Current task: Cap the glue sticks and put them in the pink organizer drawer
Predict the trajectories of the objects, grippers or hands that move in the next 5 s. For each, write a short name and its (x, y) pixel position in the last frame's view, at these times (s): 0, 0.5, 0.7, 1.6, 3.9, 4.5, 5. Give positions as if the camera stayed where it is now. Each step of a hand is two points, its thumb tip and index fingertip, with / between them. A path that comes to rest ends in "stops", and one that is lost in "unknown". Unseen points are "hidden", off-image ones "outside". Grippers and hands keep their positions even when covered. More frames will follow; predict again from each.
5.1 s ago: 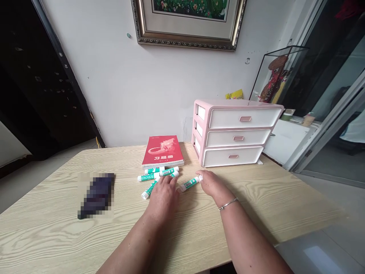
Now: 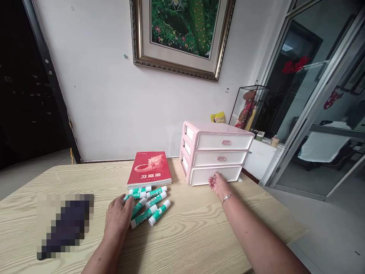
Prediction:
white bottom drawer of pink organizer: (216, 175) (219, 178) (224, 185) stops
green and white glue stick: (160, 212) (160, 212) (160, 212) (159, 213) (206, 176) (210, 181) hidden
right hand: (215, 173)/(214, 176) (218, 177)/(218, 181) (224, 184)/(224, 190) (165, 217)/(152, 204) (214, 177)/(210, 179) (211, 175)/(211, 176) (166, 193)/(161, 191)

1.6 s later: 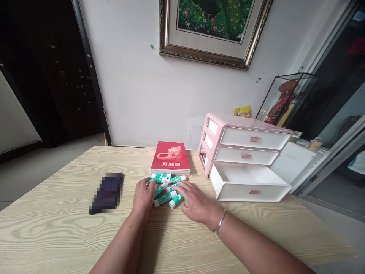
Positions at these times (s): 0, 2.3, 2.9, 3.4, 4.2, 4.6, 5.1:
green and white glue stick: (177, 199) (226, 173) (230, 178) hidden hidden hidden hidden
bunch of green and white glue sticks: (169, 185) (169, 185) (169, 185) (169, 185) (161, 191) (171, 185) (236, 171)
right hand: (183, 204)/(172, 190) (235, 175)/(230, 176) (231, 172)/(231, 173) (186, 182)/(180, 180) (163, 196)/(157, 193) (179, 187)/(172, 181) (238, 177)/(236, 174)

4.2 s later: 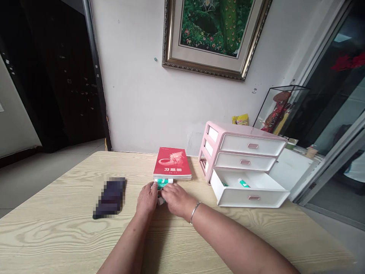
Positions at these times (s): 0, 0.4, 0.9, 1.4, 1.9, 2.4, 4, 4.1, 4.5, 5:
bunch of green and white glue sticks: (164, 196) (174, 190) (236, 178) (233, 183) (242, 183) (242, 183) hidden hidden hidden hidden
bunch of green and white glue sticks: (163, 183) (163, 183) (163, 183) (163, 183) (163, 183) (163, 185) hidden (234, 181) (241, 183) (241, 183)
left hand: (155, 182)/(158, 186) (155, 182)/(158, 185) (154, 183)/(156, 185) (155, 182)/(156, 185) (153, 182)/(154, 180) (157, 180)/(155, 177) (159, 183)/(162, 191) stops
right hand: (166, 201)/(160, 198) (181, 193)/(175, 186) (239, 183)/(237, 180) (234, 179)/(234, 179) (180, 189)/(176, 186) (166, 195)/(163, 182) unknown

